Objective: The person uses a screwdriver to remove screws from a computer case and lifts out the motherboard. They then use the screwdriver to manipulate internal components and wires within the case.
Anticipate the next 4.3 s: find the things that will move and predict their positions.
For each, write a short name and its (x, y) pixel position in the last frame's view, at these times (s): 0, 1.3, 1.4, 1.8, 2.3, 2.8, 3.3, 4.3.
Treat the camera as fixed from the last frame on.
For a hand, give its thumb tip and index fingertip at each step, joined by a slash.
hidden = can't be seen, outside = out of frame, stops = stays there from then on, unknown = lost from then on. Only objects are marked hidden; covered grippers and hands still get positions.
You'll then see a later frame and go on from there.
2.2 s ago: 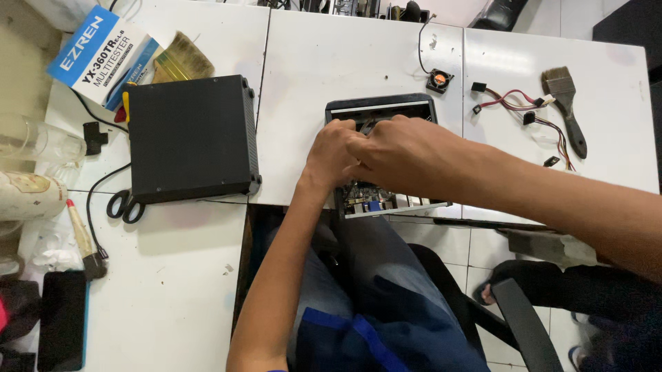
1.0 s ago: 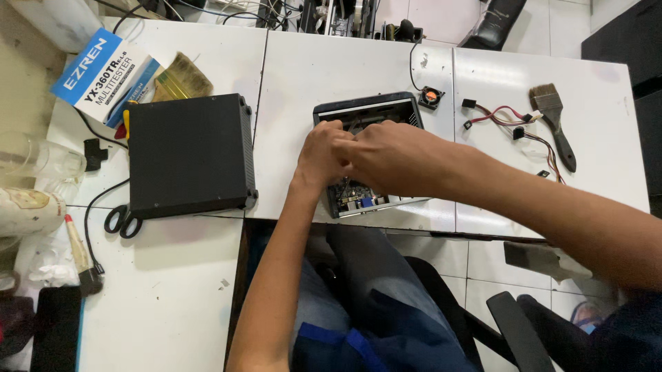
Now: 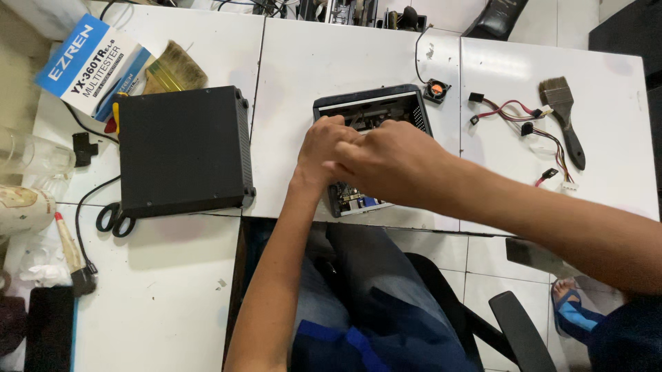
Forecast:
left hand: (364, 155)/(347, 152) (363, 153)/(357, 148) (363, 151)/(356, 149) (366, 150)/(357, 151) (358, 155)/(348, 155) (362, 154)/(353, 150) (364, 149)/(357, 145) (348, 136)/(360, 133)
right hand: (349, 164)/(357, 168) (340, 181)/(362, 185) (346, 176)/(362, 177) (369, 178)/(372, 181) (371, 185)/(358, 171) (354, 185)/(360, 177) (343, 183)/(350, 182) (383, 161)/(375, 164)

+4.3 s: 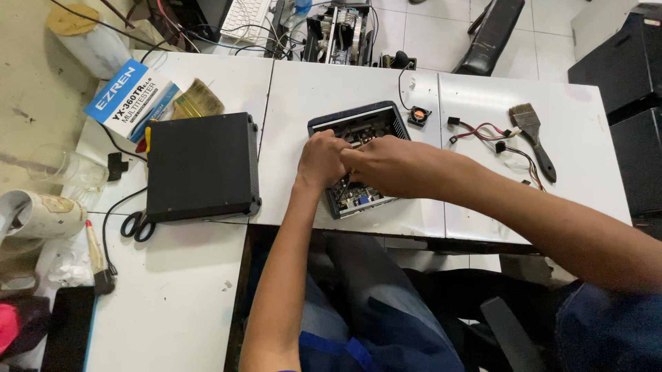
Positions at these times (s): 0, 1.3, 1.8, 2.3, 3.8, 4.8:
left hand: (344, 157)/(355, 154) (348, 165)/(337, 164) (338, 165)/(341, 158) (343, 159)/(340, 154) (333, 156)/(327, 157) (348, 151)/(350, 142)
right hand: (370, 171)/(364, 175) (350, 180)/(352, 185) (353, 183)/(357, 185) (351, 180)/(357, 171) (336, 191)/(341, 178) (398, 168)/(395, 162)

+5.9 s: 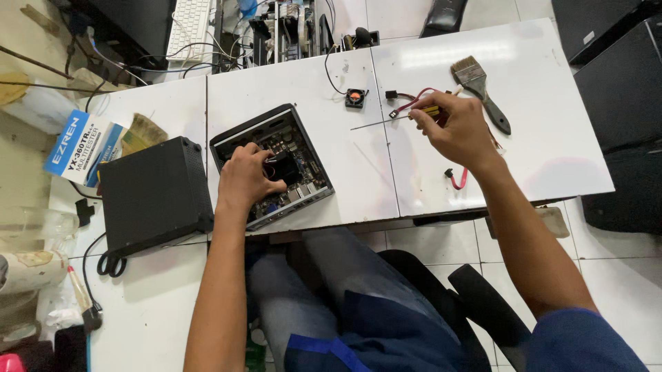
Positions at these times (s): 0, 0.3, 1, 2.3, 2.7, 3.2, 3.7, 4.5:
open mini computer case with motherboard: (271, 167) (272, 166) (272, 166) (264, 167) (265, 167) (258, 159) (254, 165) (255, 168)
yellow-handled screwdriver: (398, 118) (380, 133) (343, 142) (303, 149) (304, 144) (340, 138) (341, 144) (341, 144)
small black cooling fan with orange center: (355, 98) (355, 98) (355, 98) (355, 98) (355, 98) (355, 98) (355, 98) (361, 72)
left hand: (283, 184)/(269, 158) (280, 182)/(274, 155) (281, 184)/(276, 149) (313, 214)/(281, 154) (318, 203)/(289, 153) (307, 201)/(281, 148) (311, 203)/(277, 153) (312, 196)/(279, 154)
right hand: (413, 114)/(414, 108) (397, 128)/(395, 124) (363, 155)/(346, 146) (302, 139)/(299, 135) (301, 139)/(299, 134) (358, 156)/(357, 145) (323, 118)/(319, 108) (365, 85)/(364, 69)

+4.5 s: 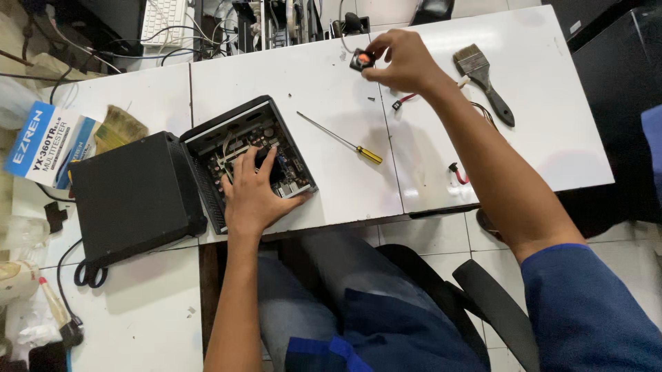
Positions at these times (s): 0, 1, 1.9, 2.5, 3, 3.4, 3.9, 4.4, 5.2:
small black cooling fan with orange center: (362, 60) (351, 100) stops
tiny dark screw: (290, 96) (290, 96) (290, 96) (290, 96) (290, 96) (290, 96) (286, 84) (265, 121) (247, 144)
left hand: (311, 193)/(273, 148) (307, 198)/(276, 151) (309, 197)/(277, 150) (277, 240)/(294, 260) unknown
right hand: (366, 74)/(364, 56) (401, 141)/(391, 135) (350, 122)/(347, 117) (338, 140)/(340, 140) (339, 150)/(342, 146) (364, 131)/(362, 126) (294, 97)/(290, 90) (275, 118)/(268, 109) (257, 142)/(252, 135)

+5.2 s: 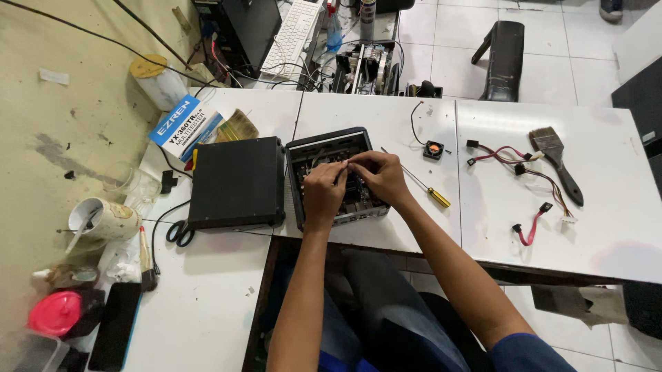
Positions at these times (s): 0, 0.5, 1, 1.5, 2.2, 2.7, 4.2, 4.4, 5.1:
yellow-handled screwdriver: (417, 180) (417, 180) (417, 180) (417, 180) (424, 169) (409, 176) (415, 177) stops
tiny dark screw: (348, 163) (346, 163) (348, 161) (355, 168) (350, 168) (349, 169) (357, 175) (364, 174) (353, 174)
left hand: (347, 165)/(348, 161) (344, 163)/(346, 159) (345, 162)/(345, 158) (350, 169)/(351, 167) (349, 165)/(351, 164) (350, 164)/(352, 163) (355, 170)/(357, 170) (358, 173)/(360, 173) (351, 166)/(354, 166)
right hand: (348, 165)/(346, 159) (350, 167)/(345, 160) (350, 166)/(348, 155) (351, 164)/(351, 162) (436, 188)/(434, 181) (428, 180)/(425, 177) (432, 180)/(427, 179) (432, 182)/(427, 184) (434, 180)/(429, 176)

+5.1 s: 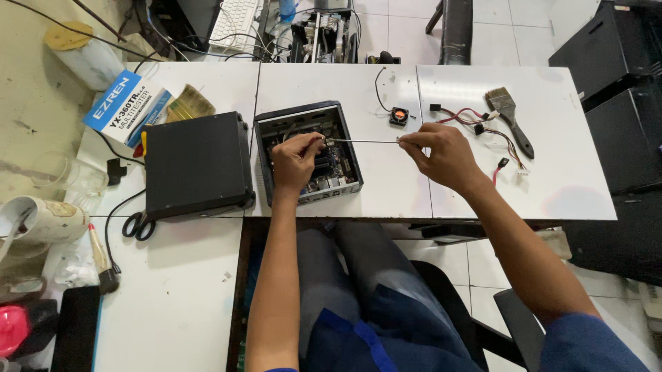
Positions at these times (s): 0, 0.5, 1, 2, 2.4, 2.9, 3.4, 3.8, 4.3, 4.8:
yellow-handled screwdriver: (388, 142) (386, 141) (384, 144) (388, 124) (380, 116) (377, 119) (371, 122) (372, 125) (383, 131) (407, 124)
tiny dark screw: (327, 141) (328, 141) (331, 144) (330, 139) (312, 123) (318, 120) (310, 111) (310, 117) (320, 117) (350, 122)
left hand: (321, 136)/(324, 137) (322, 136)/(326, 136) (327, 143)/(330, 139) (327, 139)/(330, 136) (311, 125)/(313, 122) (314, 120)/(317, 121) (307, 112)/(310, 109) (307, 119)/(309, 116) (325, 123)/(325, 107) (325, 185)/(324, 119)
right hand: (405, 145)/(400, 141) (402, 145)/(397, 141) (403, 147)/(398, 146) (413, 118)/(406, 111) (409, 105)/(402, 113) (405, 108)/(399, 115) (396, 116)/(389, 121) (400, 120)/(392, 122) (411, 127)/(404, 127) (435, 121)/(430, 125)

